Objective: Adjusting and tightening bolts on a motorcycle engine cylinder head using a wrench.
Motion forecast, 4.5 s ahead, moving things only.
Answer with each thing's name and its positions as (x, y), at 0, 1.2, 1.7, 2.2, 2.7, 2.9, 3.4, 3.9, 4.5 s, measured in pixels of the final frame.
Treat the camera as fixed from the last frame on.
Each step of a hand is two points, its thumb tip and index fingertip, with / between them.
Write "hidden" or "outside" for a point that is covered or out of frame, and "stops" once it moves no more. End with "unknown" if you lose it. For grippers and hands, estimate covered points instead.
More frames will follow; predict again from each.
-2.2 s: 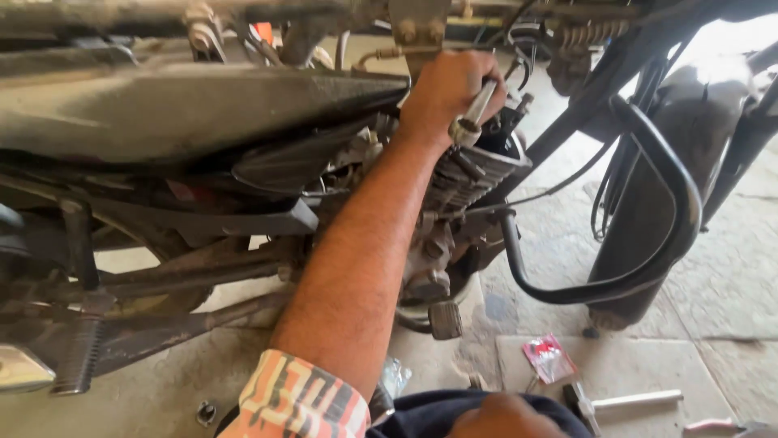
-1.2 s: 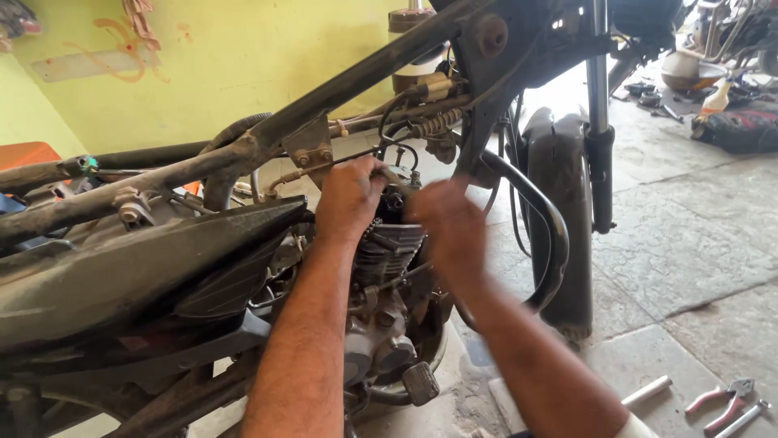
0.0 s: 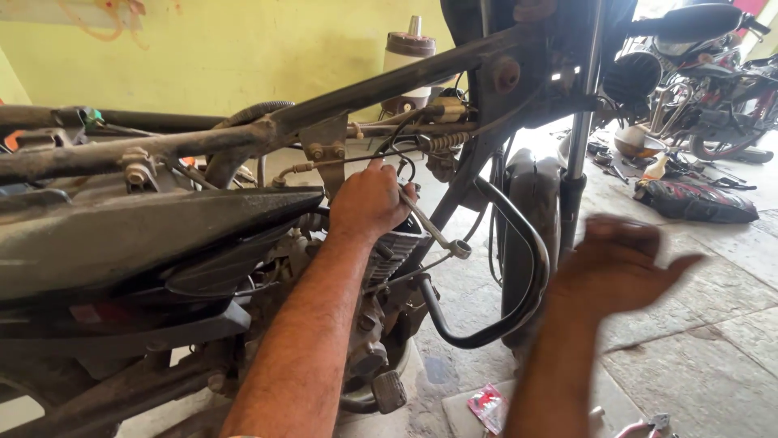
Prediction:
silver double-ended ring wrench: (430, 226) hidden (437, 195) (434, 215) (418, 213) (421, 222) (406, 202) (448, 228) (473, 204)
left hand: (411, 185)/(387, 189) (389, 177)/(387, 185) (411, 190)/(395, 180) (421, 197)/(392, 181) (419, 199)/(389, 184) (419, 201)/(389, 183) (395, 190)/(395, 179) (412, 194)/(404, 184) (406, 184)/(413, 179)
right hand: (646, 243)/(577, 225) (404, 172)/(370, 176) (485, 213)/(476, 214) (493, 255)/(477, 227) (526, 188)/(465, 202) (596, 214)/(539, 219) (435, 222)/(412, 221) (462, 248)/(451, 245) (507, 215)/(492, 206)

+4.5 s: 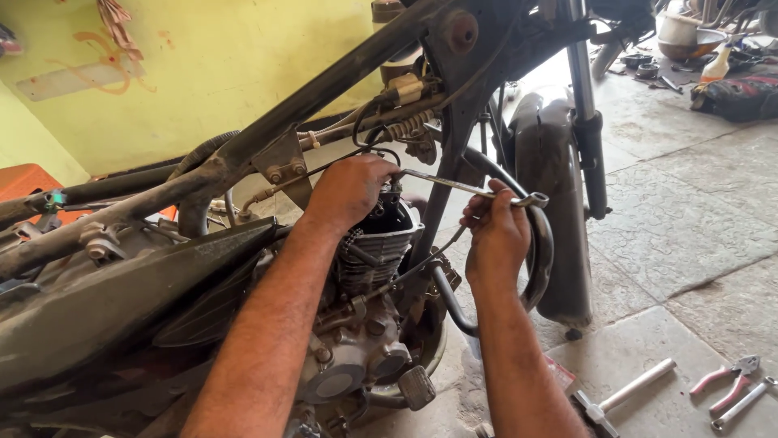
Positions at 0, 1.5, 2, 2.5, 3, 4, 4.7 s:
silver double-ended ring wrench: (466, 187) (474, 179) (439, 195) (416, 205) (398, 204) (379, 203) (467, 185)
right hand: (507, 193)/(489, 186) (489, 179)/(478, 171) (439, 200)/(433, 198) (413, 206)/(398, 206) (395, 218)/(388, 212) (364, 228)/(366, 214) (479, 183)/(461, 182)

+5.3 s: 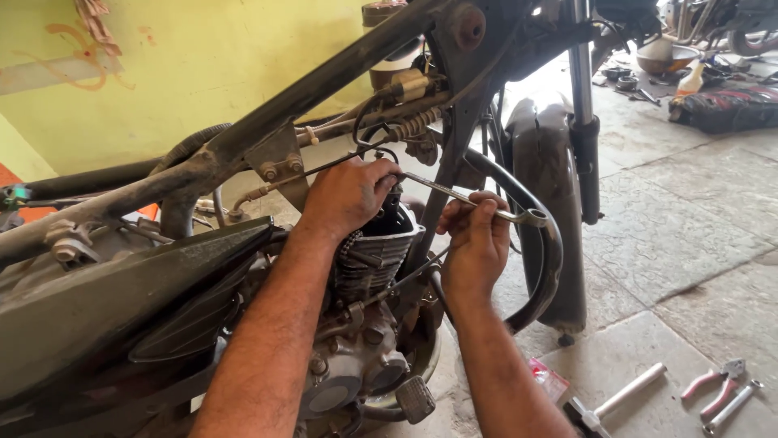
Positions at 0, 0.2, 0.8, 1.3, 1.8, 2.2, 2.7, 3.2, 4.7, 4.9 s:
silver double-ended ring wrench: (467, 198) (377, 214) (397, 205) (390, 209) (374, 216) (429, 208) (432, 210) (436, 210) (454, 203) (373, 217)
left hand: (396, 182)/(396, 173) (390, 189)/(396, 174) (391, 190)/(397, 166) (392, 188)/(396, 175) (390, 197)/(396, 180) (392, 187)/(395, 178) (392, 187)/(395, 176) (398, 188)/(397, 176) stops
right hand: (485, 203)/(468, 201) (404, 213)/(385, 215) (389, 225)/(387, 216) (373, 241)/(376, 225) (352, 254)/(358, 237) (436, 221)/(425, 221) (433, 220)/(423, 212) (441, 220)/(418, 226) (463, 218)/(447, 220) (346, 260)/(347, 251)

